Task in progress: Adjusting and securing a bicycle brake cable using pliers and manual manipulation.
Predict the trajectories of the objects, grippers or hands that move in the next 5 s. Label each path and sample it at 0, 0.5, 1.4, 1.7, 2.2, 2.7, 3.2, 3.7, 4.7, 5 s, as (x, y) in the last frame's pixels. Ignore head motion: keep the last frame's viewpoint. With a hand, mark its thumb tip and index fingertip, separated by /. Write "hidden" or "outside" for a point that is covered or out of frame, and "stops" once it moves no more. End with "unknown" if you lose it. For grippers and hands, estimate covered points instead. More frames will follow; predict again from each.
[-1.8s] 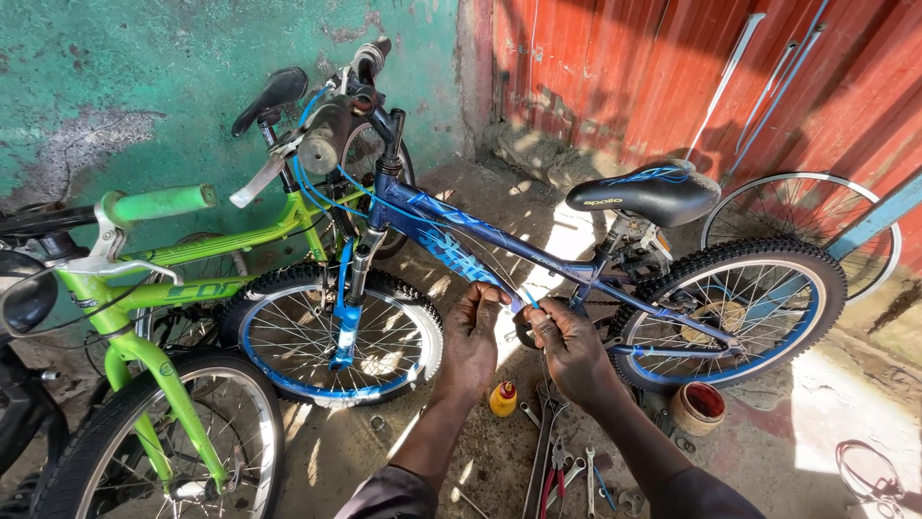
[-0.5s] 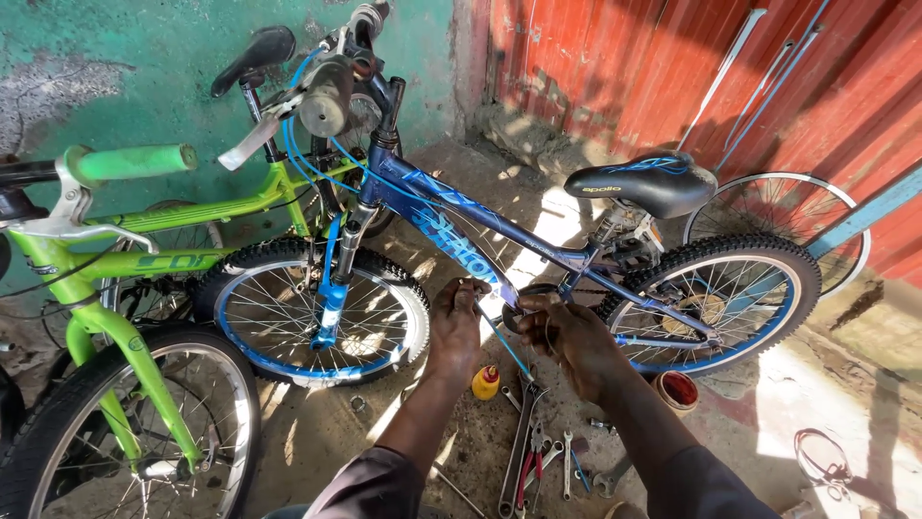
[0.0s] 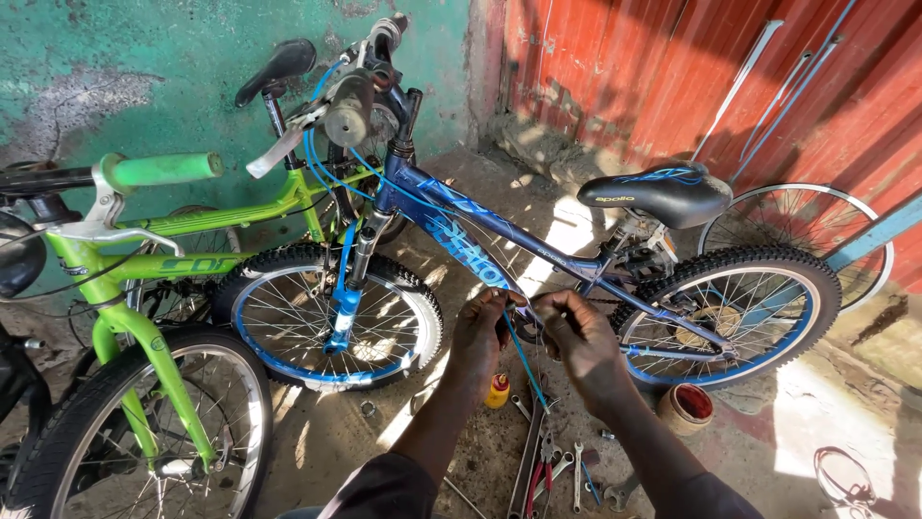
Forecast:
short blue cable housing: (523, 359) (551, 311) (536, 307) (531, 323) (523, 351) (524, 357) (529, 362) (528, 365) (501, 340) (518, 350)
thin steel brake cable: (521, 304) hidden hidden hidden (532, 298) (541, 318) (537, 299) (532, 301) (524, 318) (521, 322)
left hand: (497, 302)/(523, 307) (507, 305)/(522, 312) (496, 302)/(517, 325) (507, 302)/(529, 325) (491, 289)/(514, 311) (493, 293)/(512, 315) (499, 297)/(518, 318) (500, 294)/(518, 316) (453, 287)/(476, 303) (479, 288)/(501, 306)
right hand: (552, 320)/(534, 320) (535, 327)/(530, 327) (550, 328)/(529, 326) (524, 331)/(516, 338) (563, 308)/(549, 302) (562, 299)/(552, 293) (557, 305)/(550, 295) (555, 307)/(547, 298) (599, 309)/(583, 304) (543, 327)/(529, 334)

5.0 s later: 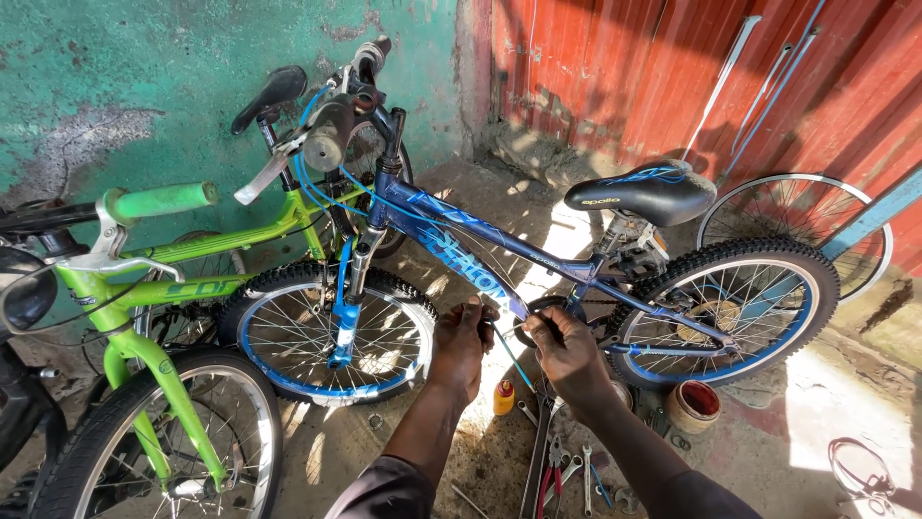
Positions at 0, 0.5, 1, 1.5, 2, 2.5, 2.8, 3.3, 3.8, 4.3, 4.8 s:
short blue cable housing: (511, 355) (531, 358) (394, 271) (519, 335) (499, 327) (498, 333) (495, 358) (493, 335) (498, 352) (501, 354) (505, 358)
thin steel brake cable: (513, 327) (517, 318) (522, 299) (527, 279) (514, 275) (502, 272) (508, 301) (531, 285) (489, 308) (488, 311) (495, 309)
left hand: (471, 295)/(492, 313) (496, 294)/(512, 313) (355, 245)/(378, 257) (484, 268)/(500, 291) (452, 271)/(473, 285) (465, 271)/(486, 292) (471, 292)/(486, 315) (460, 277)/(477, 296) (463, 286)/(485, 305) (468, 290)/(489, 310) (482, 291)/(498, 313)
right hand: (534, 330)/(521, 338) (528, 326)/(524, 322) (686, 238)/(681, 233) (552, 283)/(552, 275) (499, 320)/(499, 312) (514, 281)/(510, 279) (536, 308)/(527, 309) (576, 263)/(572, 261) (496, 314)/(489, 310) (495, 303)/(494, 306) (504, 314)/(498, 315)

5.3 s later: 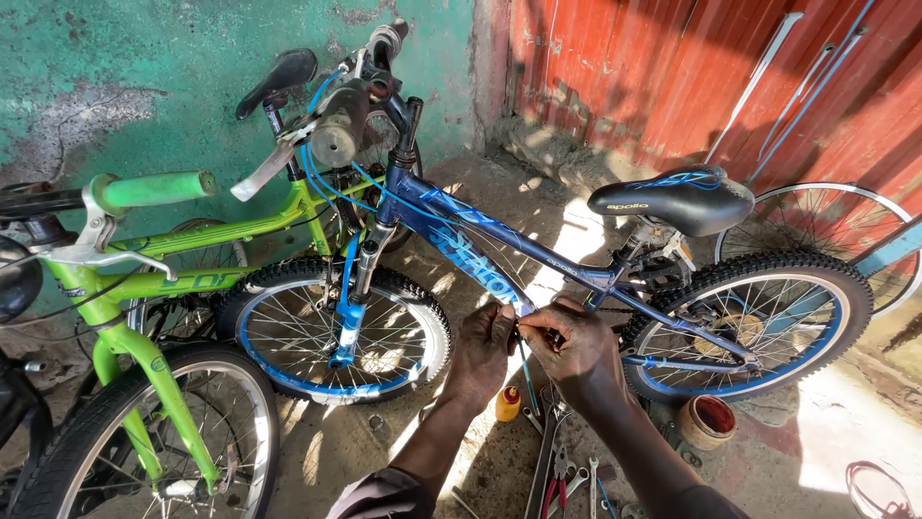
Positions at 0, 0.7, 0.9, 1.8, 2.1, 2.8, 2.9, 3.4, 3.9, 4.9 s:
thin steel brake cable: (517, 321) (516, 318) (515, 321) (518, 319) (521, 319) (540, 306) (539, 300) (538, 303) (539, 308) (535, 312)
left hand: (506, 302)/(518, 336) (497, 295)/(514, 320) (504, 301)/(519, 329) (504, 300)/(517, 326) (514, 302)/(522, 333) (491, 291)/(514, 325) (496, 295)/(520, 333) stops
right hand: (523, 326)/(523, 328) (528, 324)/(525, 324) (524, 324)/(521, 322) (528, 321)/(528, 321) (523, 325)/(525, 318) (574, 295)/(573, 297) (572, 294)/(572, 296) (579, 297)/(573, 294) (580, 300)/(575, 298) (571, 304)/(567, 303)

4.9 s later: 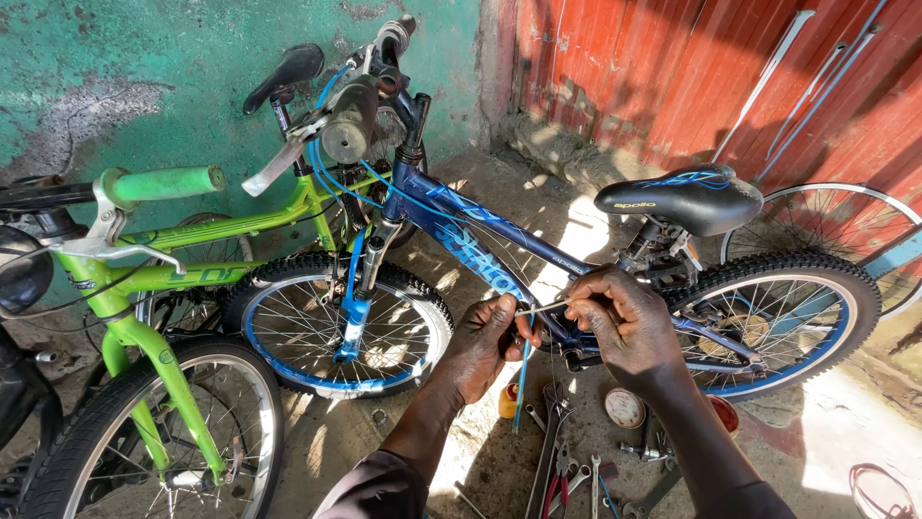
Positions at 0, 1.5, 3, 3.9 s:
short blue cable housing: (523, 372) (503, 372) (521, 368) hidden
thin steel brake cable: (542, 308) (534, 316) (536, 315) (551, 292)
left hand: (509, 295)/(527, 335) (521, 300)/(537, 325) (529, 306)/(543, 294) (530, 313)/(539, 312)
right hand: (578, 301)/(575, 300) (532, 316)/(530, 308) (549, 326)/(541, 328) (577, 290)/(570, 285)

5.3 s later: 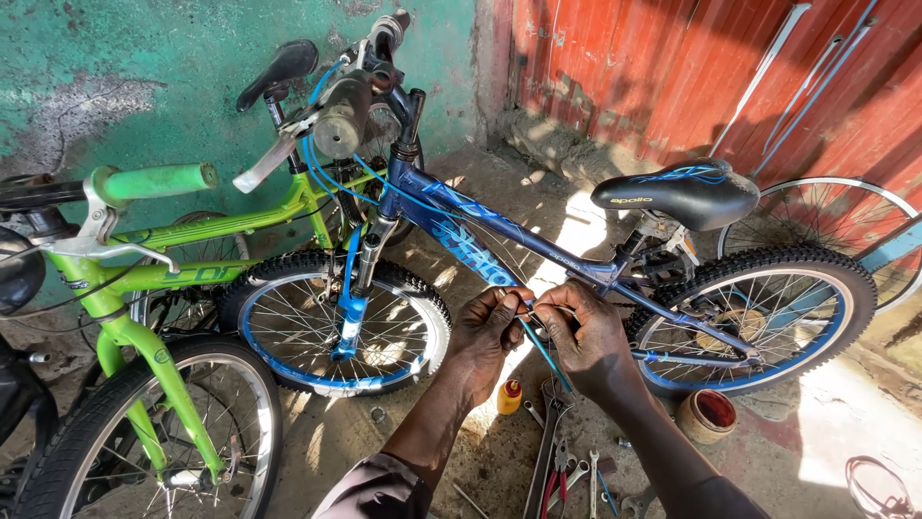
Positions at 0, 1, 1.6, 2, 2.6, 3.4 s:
short blue cable housing: (539, 346) (532, 336) (531, 327) (532, 323) (533, 330) (527, 363)
left hand: (515, 294)/(529, 296) (499, 294)/(515, 292) (523, 306)/(521, 300) (511, 298)/(510, 293) (521, 302)/(522, 297) (497, 289)/(513, 303)

